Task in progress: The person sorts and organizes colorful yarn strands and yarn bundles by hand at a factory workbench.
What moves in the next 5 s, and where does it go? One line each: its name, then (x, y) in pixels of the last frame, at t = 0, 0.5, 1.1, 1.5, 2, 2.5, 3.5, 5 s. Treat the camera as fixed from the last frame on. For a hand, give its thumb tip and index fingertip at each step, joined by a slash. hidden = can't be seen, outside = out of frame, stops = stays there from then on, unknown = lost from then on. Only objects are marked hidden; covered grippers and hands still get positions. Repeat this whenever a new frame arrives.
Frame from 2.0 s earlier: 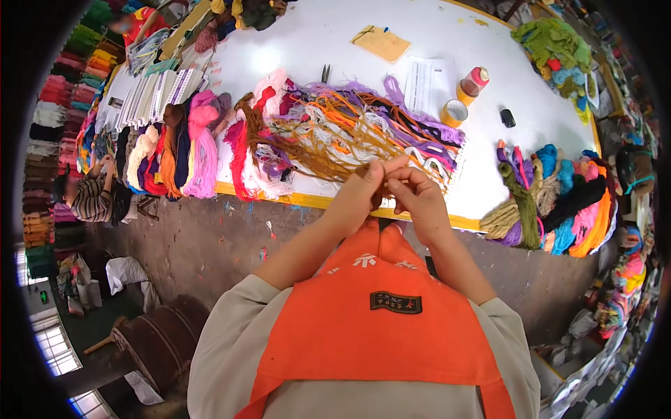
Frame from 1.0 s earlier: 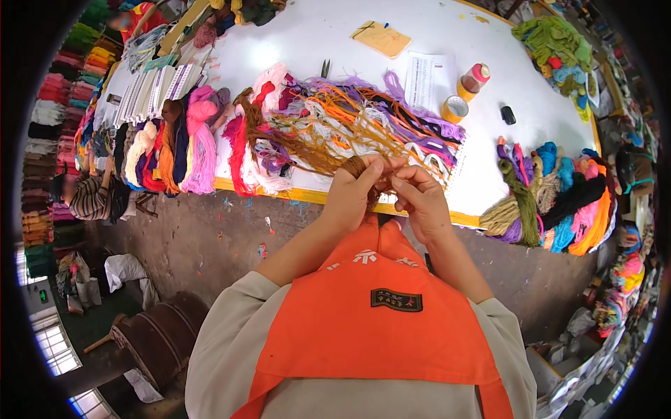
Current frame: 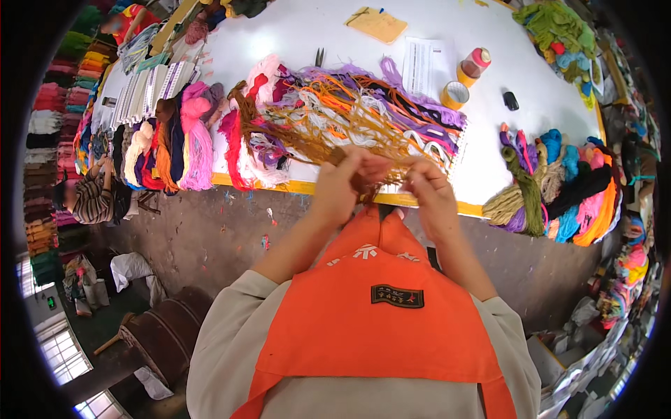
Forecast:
brown yarn bundle: (356, 176) (254, 192) (371, 181) (391, 183) (398, 181) (352, 180) (366, 176) (296, 207)
left hand: (353, 150)/(363, 156) (210, 163)/(210, 164) (410, 186)/(406, 189) (411, 187)/(409, 189) (413, 184)/(417, 184) (339, 153)/(339, 158) (358, 147)/(390, 152) (241, 183)/(244, 181)
right hand: (421, 171)/(415, 170) (530, 242)/(527, 243) (417, 183)/(418, 183) (416, 184)/(416, 184) (416, 188)/(416, 187) (413, 191)/(418, 187) (377, 174)/(376, 174) (550, 239)/(548, 236)

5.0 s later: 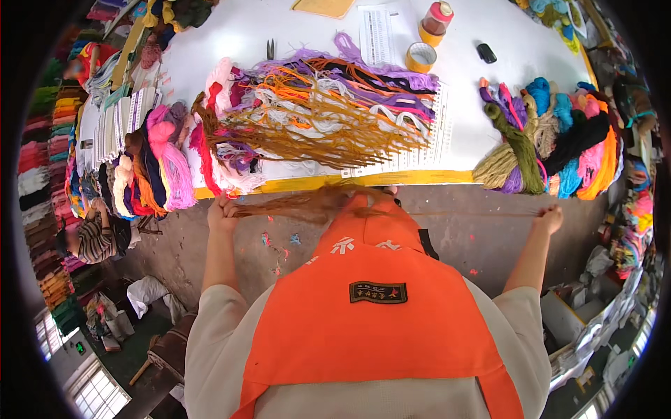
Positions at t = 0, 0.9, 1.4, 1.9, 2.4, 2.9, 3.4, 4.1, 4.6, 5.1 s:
brown yarn bundle: (278, 206) (382, 161) (378, 156) (372, 160) (292, 160) (341, 160) (328, 174) (338, 172) (334, 167) (278, 183)
left hand: (220, 194)/(222, 192) (399, 161)/(399, 166) (390, 157)/(394, 159) (381, 157)/(378, 165) (287, 129)/(297, 139) (340, 139)/(361, 130) (314, 142)/(345, 143) (328, 146)/(357, 139) (342, 151)/(358, 147) (236, 142)/(240, 152)
right hand: (551, 199)/(548, 196) (406, 158)/(407, 158) (405, 160)/(407, 159) (403, 168)/(405, 162) (402, 165)/(408, 161) (352, 154)/(351, 151) (352, 155)/(349, 155) (351, 168)/(352, 165) (364, 163)/(364, 160) (494, 165)/(491, 166)

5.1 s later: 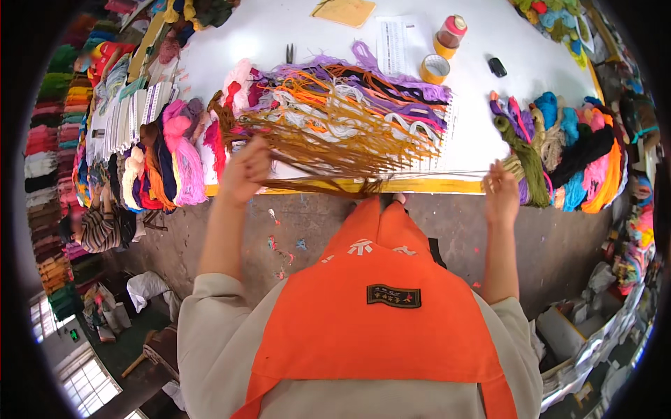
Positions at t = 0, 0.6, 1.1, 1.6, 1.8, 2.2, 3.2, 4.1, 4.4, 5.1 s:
brown yarn bundle: (294, 180) (306, 136) (354, 158) (365, 158) (368, 155) (359, 161) (350, 117) (345, 132) (344, 133) (354, 123)
left hand: (255, 137)/(258, 147) (307, 100)/(313, 99) (420, 171)/(418, 173) (417, 163)/(417, 167) (423, 166)/(427, 167) (408, 167)/(403, 171) (339, 83)/(378, 83) (346, 97)/(382, 107) (342, 97)/(376, 110) (370, 110)/(391, 112)
right hand: (504, 175)/(501, 176) (528, 211)/(530, 209) (427, 165)/(427, 165) (428, 166)/(428, 166) (428, 168)/(428, 165) (424, 176)/(426, 170) (406, 132)/(407, 130) (378, 131)/(377, 131) (394, 124)/(390, 125) (388, 134)/(387, 138)

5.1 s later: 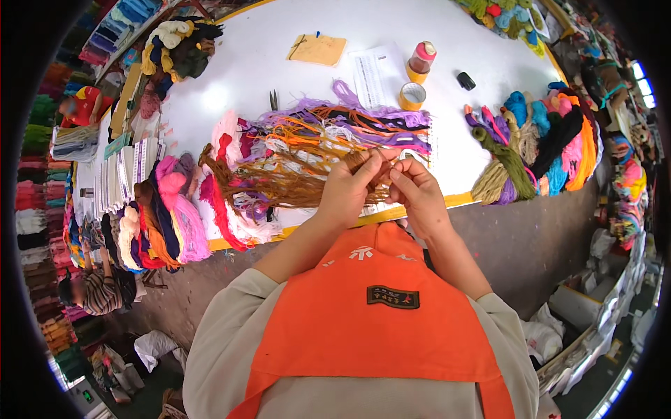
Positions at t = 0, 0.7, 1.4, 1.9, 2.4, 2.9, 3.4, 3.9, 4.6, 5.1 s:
brown yarn bundle: (362, 168) (288, 184) (364, 193) (369, 186) (366, 188) (332, 176) (403, 164) (408, 167) (405, 156) (316, 167)
left hand: (376, 154)/(391, 152) (217, 161)/(220, 161) (420, 189)/(421, 194) (411, 182)/(413, 185) (406, 188)/(404, 194) (310, 151)/(316, 161) (397, 139)/(415, 133) (407, 144)/(428, 141) (410, 141)/(425, 143) (265, 147)/(268, 150)
right hand: (393, 173)/(393, 176) (554, 210)/(551, 207) (427, 187)/(427, 185) (427, 187)/(428, 186) (426, 194)/(426, 188) (424, 193)/(427, 186) (417, 160)/(414, 155) (419, 160)/(415, 160) (429, 150)/(424, 153) (513, 190)/(508, 187)

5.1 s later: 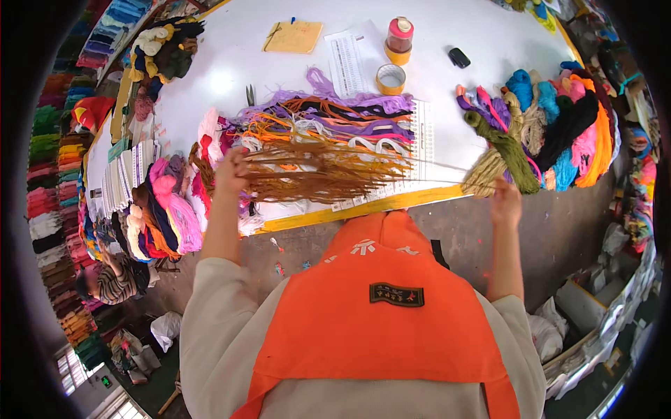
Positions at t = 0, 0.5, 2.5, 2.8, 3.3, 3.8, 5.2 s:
brown yarn bundle: (288, 162) (315, 157) (301, 158) (319, 192) (208, 210) (196, 191) (144, 147)
left hand: (236, 148)/(238, 150) (360, 162)/(365, 166) (287, 167)/(291, 168) (328, 197)/(351, 217) (224, 206)/(212, 188) (185, 188)/(190, 189) (139, 154)/(135, 140)
right hand: (511, 184)/(505, 181) (468, 176)/(464, 175) (409, 180)/(414, 172) (339, 193)/(326, 184) (242, 192)/(240, 186) (226, 178)/(226, 175) (209, 180)/(199, 130)

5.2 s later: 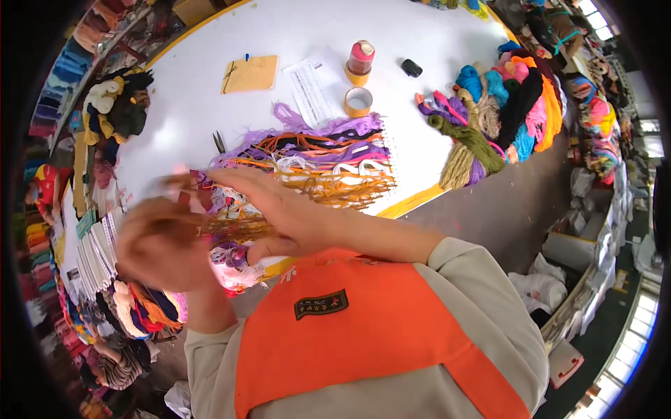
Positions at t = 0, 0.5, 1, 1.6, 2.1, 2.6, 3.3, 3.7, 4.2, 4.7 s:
brown yarn bundle: (168, 220) (566, 196) (467, 161) (470, 141) stops
red yarn skein: (196, 260) (196, 260) (196, 260) (188, 231) (189, 206) (180, 335) (294, 312) (297, 292) (306, 282) (281, 287)
left hand: (159, 229)/(147, 212) (381, 184)/(389, 175) (329, 260)/(325, 254) (199, 233)/(191, 227) (184, 207)/(182, 204) (149, 360)/(144, 352) (309, 312)/(295, 305) (309, 292)/(292, 282) (314, 287)/(305, 279) (242, 329)/(234, 317)
right hand: (242, 242)/(218, 189) (591, 209)/(582, 175) (446, 129)/(460, 111) (413, 183)/(416, 165) (427, 242)/(432, 227) (380, 226)/(376, 222) (319, 312)/(292, 298) (324, 294)/(300, 279) (315, 278)/(298, 265) (316, 282)/(313, 281)

